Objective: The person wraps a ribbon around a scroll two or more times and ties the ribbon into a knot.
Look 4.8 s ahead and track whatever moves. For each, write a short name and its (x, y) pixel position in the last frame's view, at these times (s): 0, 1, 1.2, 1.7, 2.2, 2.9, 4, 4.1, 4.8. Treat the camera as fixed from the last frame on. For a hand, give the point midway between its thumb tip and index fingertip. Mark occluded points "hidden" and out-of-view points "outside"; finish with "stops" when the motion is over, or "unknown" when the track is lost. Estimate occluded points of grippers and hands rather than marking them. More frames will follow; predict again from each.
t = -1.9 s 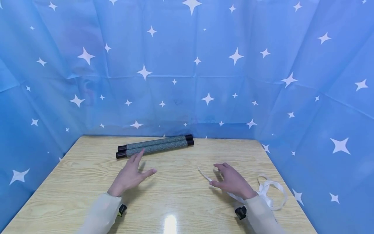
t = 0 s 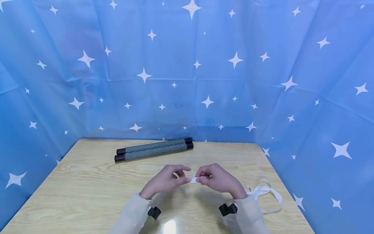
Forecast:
white ribbon: (252, 193) (202, 176) (199, 172) (203, 168) (205, 167) (204, 163) (203, 163) (203, 165) (198, 170)
left hand: (196, 176) (176, 173) (174, 171) (167, 169) (159, 168) (145, 164) (125, 167) (123, 168) (112, 175)
right hand: (201, 181) (210, 181) (212, 180) (215, 177) (220, 175) (228, 169) (245, 169) (246, 170) (245, 176)

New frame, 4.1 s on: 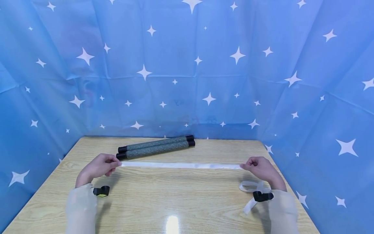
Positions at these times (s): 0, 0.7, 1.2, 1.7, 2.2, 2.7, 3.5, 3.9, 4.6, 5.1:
white ribbon: (202, 166) (200, 173) (200, 176) (201, 176) (203, 176) stops
left hand: (124, 166) (114, 174) (114, 176) (115, 167) (128, 150) (153, 145) (167, 144) (169, 145) stops
right hand: (248, 168) (247, 174) (246, 177) stops

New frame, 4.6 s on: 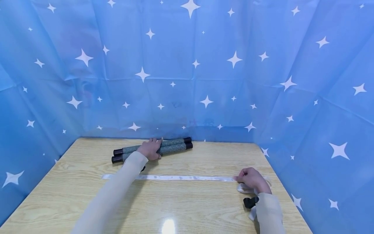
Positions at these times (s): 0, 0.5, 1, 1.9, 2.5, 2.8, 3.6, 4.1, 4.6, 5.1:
green scroll with black ends: (154, 149) (155, 149) (168, 163) (178, 183) stops
left hand: (167, 148) (168, 146) (177, 155) (184, 171) (185, 173) (184, 176) (155, 170) (146, 178) (146, 178) (137, 179)

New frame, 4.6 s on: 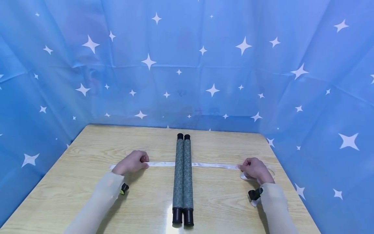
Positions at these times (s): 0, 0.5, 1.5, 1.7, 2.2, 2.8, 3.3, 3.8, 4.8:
left hand: (152, 165) (144, 166) (123, 159) (115, 158) (99, 158) (79, 157) (77, 162) (101, 151) (151, 167)
right hand: (245, 168) (247, 170) (257, 169) (261, 169) (269, 168) (284, 166) (280, 166) (271, 160) (241, 171)

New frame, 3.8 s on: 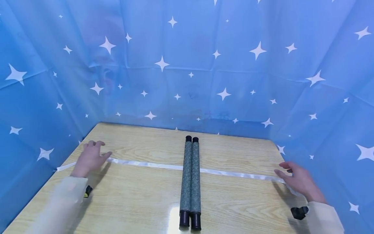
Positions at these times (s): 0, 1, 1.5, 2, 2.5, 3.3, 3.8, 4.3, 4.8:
white ribbon: (204, 171) (204, 171) (204, 171) (204, 170) (204, 170) (204, 169) (204, 148) (197, 150) (197, 152)
left hand: (112, 149) (159, 167) (165, 168) (165, 163) (170, 154) (189, 145) (200, 152) (201, 154) (202, 157)
right hand: (282, 167) (250, 177) (242, 177) (240, 171) (235, 159) (219, 148) (208, 148) (201, 150) (198, 155)

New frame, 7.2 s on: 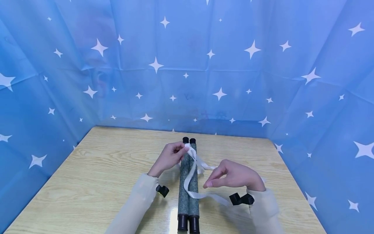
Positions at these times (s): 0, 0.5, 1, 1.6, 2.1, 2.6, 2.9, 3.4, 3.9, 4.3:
left hand: (192, 151) (193, 152) (194, 155) (195, 152) (194, 150) (191, 149) (186, 148) (178, 145) (163, 143) (150, 142)
right hand: (211, 183) (205, 160) (200, 167) (201, 162) (204, 161) (208, 160) (215, 159) (225, 158) (238, 160) (247, 159)

